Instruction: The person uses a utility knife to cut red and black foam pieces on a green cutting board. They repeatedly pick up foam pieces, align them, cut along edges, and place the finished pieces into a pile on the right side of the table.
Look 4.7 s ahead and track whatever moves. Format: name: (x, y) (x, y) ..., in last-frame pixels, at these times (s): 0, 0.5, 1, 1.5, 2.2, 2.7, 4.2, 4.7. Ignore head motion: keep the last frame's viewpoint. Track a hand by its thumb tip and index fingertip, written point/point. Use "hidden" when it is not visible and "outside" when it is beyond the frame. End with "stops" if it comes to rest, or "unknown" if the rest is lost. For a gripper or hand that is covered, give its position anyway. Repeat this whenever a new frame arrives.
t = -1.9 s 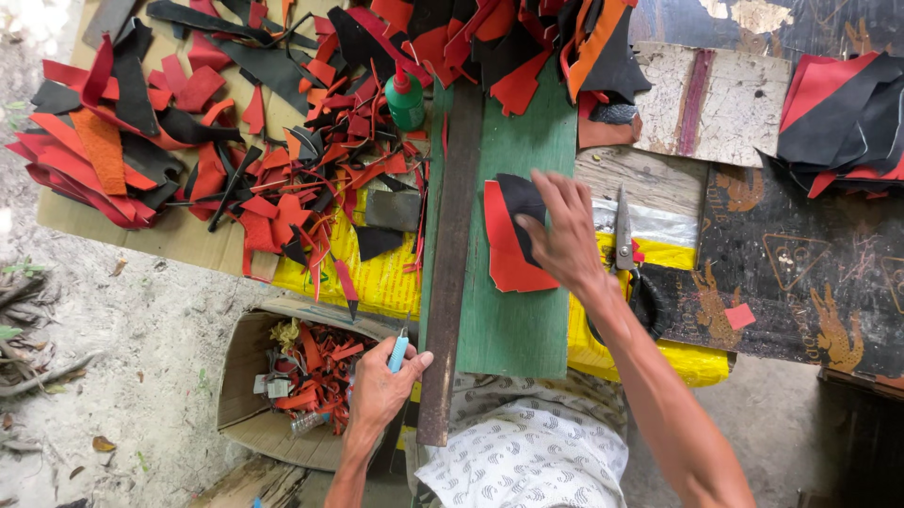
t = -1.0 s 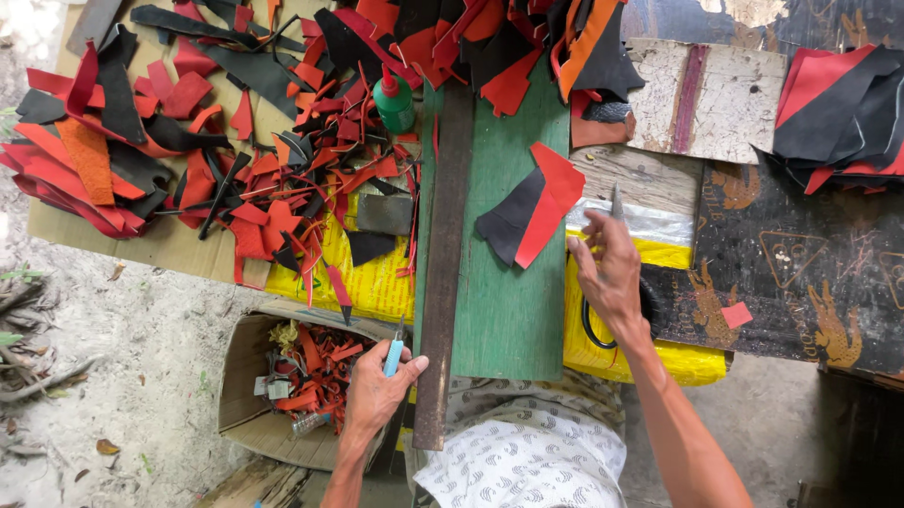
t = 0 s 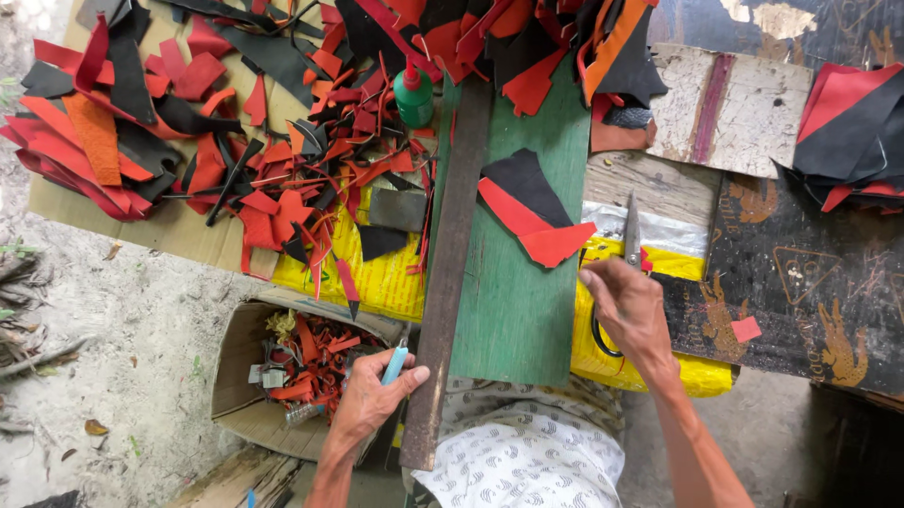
red and black foam piece: (531, 212) (498, 223) (485, 200) (503, 208) (500, 212) (504, 200) (506, 210) (507, 210)
light blue utility knife: (395, 363) (377, 365) (394, 353) (426, 365) (427, 358) (432, 366) stops
long dark metal ruler: (448, 271) (429, 280) (443, 258) (471, 262) (474, 252) stops
thin red foam strip: (453, 128) (453, 128) (453, 128) (453, 128) (425, 102) hidden hidden hidden
left hand: (423, 371)/(415, 367) (396, 368)/(396, 382) (416, 356)/(420, 365) (451, 357)/(444, 379) (453, 348)/(439, 378) (452, 352)/(442, 383) stops
right hand: (580, 286)/(582, 272) (514, 290)/(511, 268) (485, 264)/(480, 247) (502, 273)/(500, 257) (434, 118)/(438, 110) (502, 268)/(508, 240) (506, 275)/(508, 263) (506, 270)/(508, 257)

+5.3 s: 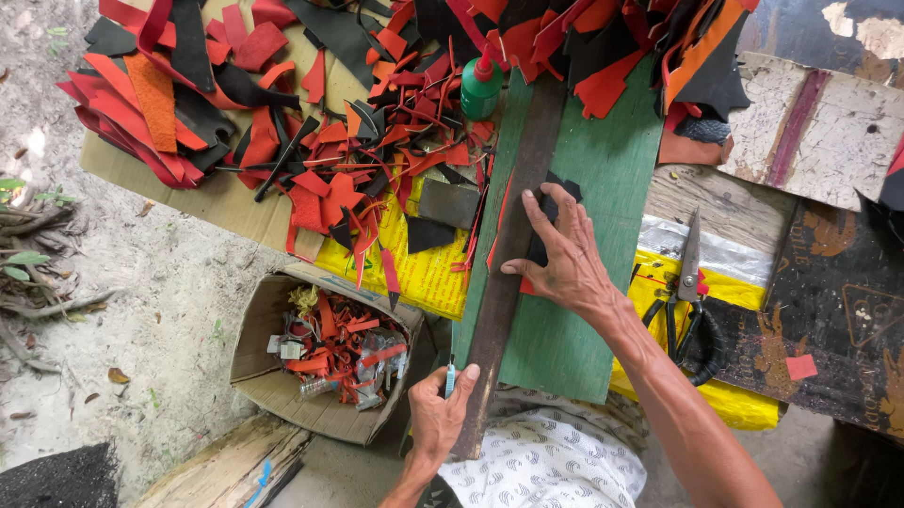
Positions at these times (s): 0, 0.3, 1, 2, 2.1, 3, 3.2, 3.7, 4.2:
light blue utility knife: (451, 378) (399, 330) (500, 190) (502, 196) (502, 197) (487, 266) (481, 297) (491, 234) (505, 199)
left hand: (471, 370)/(462, 401) (408, 334)/(411, 317) (501, 195)/(504, 188) (504, 197)/(508, 195) (505, 198)/(505, 197) (488, 271)/(488, 264) (479, 305)/(480, 296) (491, 244)/(495, 234) (507, 202)/(510, 195)
right hand: (503, 271)/(526, 192) (504, 279)/(525, 194) (509, 283)/(524, 187) (509, 284)/(522, 193) (508, 285)/(521, 192) (507, 294)/(525, 196) (505, 292)/(525, 195) (512, 286)/(526, 192) (513, 289)/(527, 194)

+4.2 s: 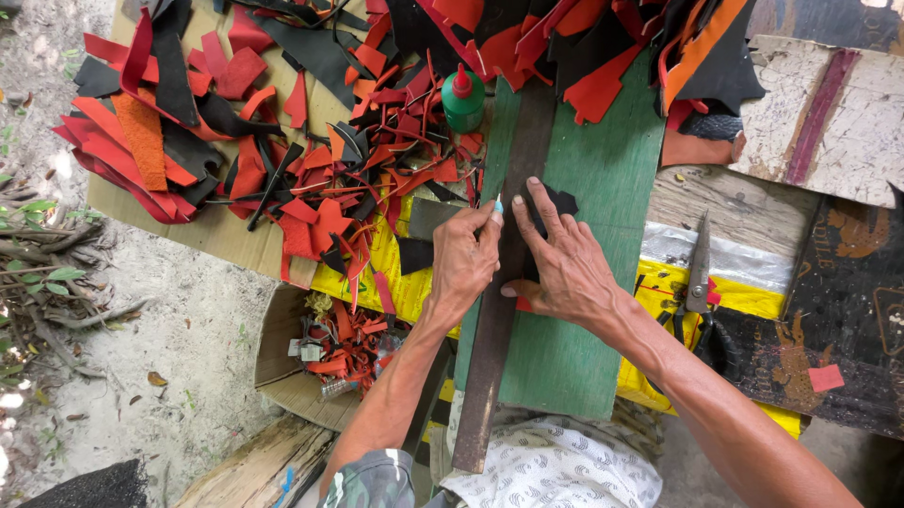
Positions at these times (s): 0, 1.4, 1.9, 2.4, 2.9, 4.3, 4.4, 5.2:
light blue utility knife: (499, 209) (490, 254) (477, 324) (497, 214) (498, 211) (487, 282) (482, 305) (485, 275)
left hand: (500, 212)/(504, 203) (489, 260)/(490, 251) (475, 334)/(475, 323) (497, 220)/(502, 208) (501, 217)/(506, 219) (482, 296)/(484, 286) (480, 306)/(485, 291) (484, 285)/(488, 270)

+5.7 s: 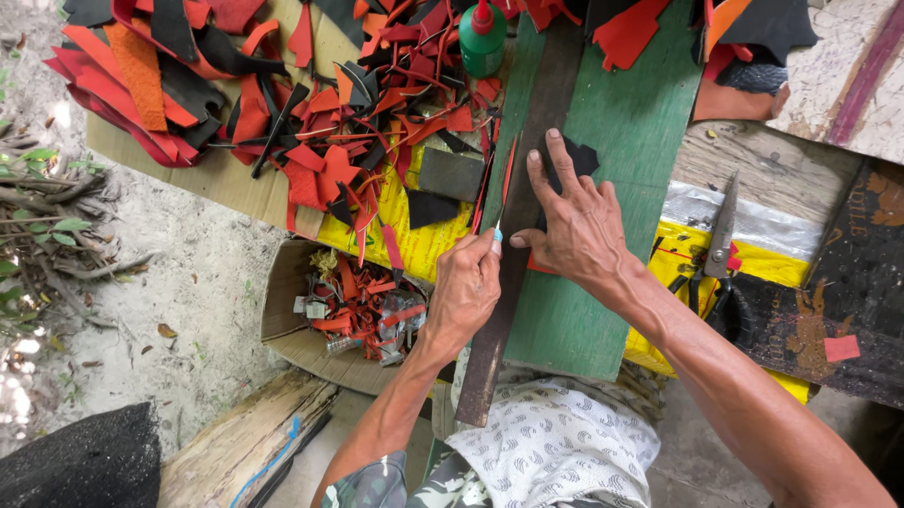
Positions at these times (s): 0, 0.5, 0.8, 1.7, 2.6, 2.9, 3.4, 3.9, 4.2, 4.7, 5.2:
red and black foam piece: (575, 164) (575, 164) (575, 164) (552, 202) (619, 196) (619, 196) (860, 265) outside stops
orange, red and black foam piece: (759, 21) (759, 21) (759, 21) (759, 21) (759, 21) (759, 21) (759, 21) (759, 21) (759, 21) outside (592, 213)
light blue utility knife: (497, 236) (493, 248) (485, 278) (470, 226) (421, 343) (431, 320) (433, 315) (431, 309) (427, 306) (433, 315) (446, 319)
long dark metal ruler: (517, 231) (516, 231) (516, 227) (511, 230) (494, 237) (495, 233) (494, 237) (491, 230) (484, 229) (491, 233) (510, 238)
left hand: (493, 245)/(496, 234) (491, 257)/(494, 247) (482, 286)/(485, 274) (477, 222)/(467, 231) (452, 356)/(431, 356) (460, 330)/(439, 333) (461, 327)/(441, 326) (459, 322)/(440, 318) (454, 320)/(434, 314) (458, 330)/(439, 323) (475, 336)/(456, 333)
right hand: (519, 251)/(537, 159) (519, 249)/(536, 156) (519, 247)/(536, 155) (549, 209)/(575, 136) (668, 273)/(668, 275) (689, 250)/(708, 228) (887, 322)/(888, 302) outside (793, 105)/(803, 89) (781, 4)/outside (634, 216)/(646, 180)

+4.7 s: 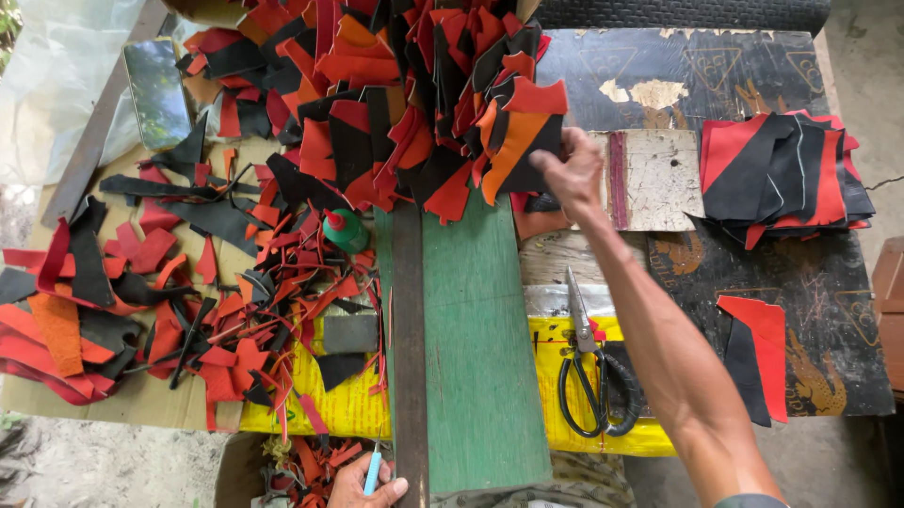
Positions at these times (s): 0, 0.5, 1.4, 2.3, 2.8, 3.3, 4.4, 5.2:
orange, red and black foam piece: (520, 138) (466, 328) (631, 195) (632, 201) (631, 203) (598, 266) (437, 328) (438, 332)
light blue utility knife: (373, 471) (378, 472) (368, 473) (368, 476) (369, 477) (379, 478) (409, 507) (413, 507)
long dark metal ruler: (410, 367) (418, 369) (400, 361) (401, 362) (401, 362) (417, 381) (438, 365) (437, 369)
right hand: (535, 156)/(554, 132) (504, 320)/(504, 288) (660, 198)/(662, 180) (671, 197)/(671, 185) (662, 204)/(672, 184) (633, 276)/(631, 256) (463, 328)/(463, 299) (465, 337)/(463, 298)

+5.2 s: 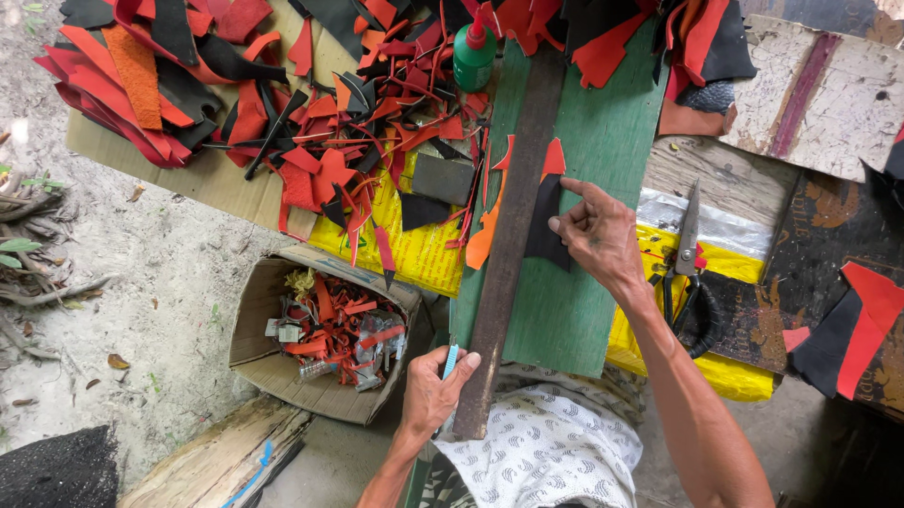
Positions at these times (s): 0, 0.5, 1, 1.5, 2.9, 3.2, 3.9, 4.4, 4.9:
orange, red and black foam piece: (528, 207) (531, 206) (531, 206) (530, 207) (528, 207) (528, 209) (541, 227) (541, 227) (545, 212)
green cutting board: (561, 212) (561, 212) (561, 212) (561, 212) (561, 212) (561, 212) (554, 210) (539, 208) (539, 209)
left hand: (475, 355)/(469, 370) (475, 356)/(473, 370) (475, 355)/(472, 371) (474, 354)/(469, 372) (473, 353)/(468, 372) (472, 352)/(467, 370) (487, 370)/(480, 372) (464, 366)/(458, 367) (485, 376)/(481, 370)
right hand: (554, 222)/(564, 180) (557, 221)/(566, 179) (559, 221)/(565, 182) (557, 223)/(566, 184) (546, 236)/(567, 210) (543, 236)/(565, 214) (563, 250)/(578, 246) (551, 240)/(562, 240) (566, 217)/(577, 223)

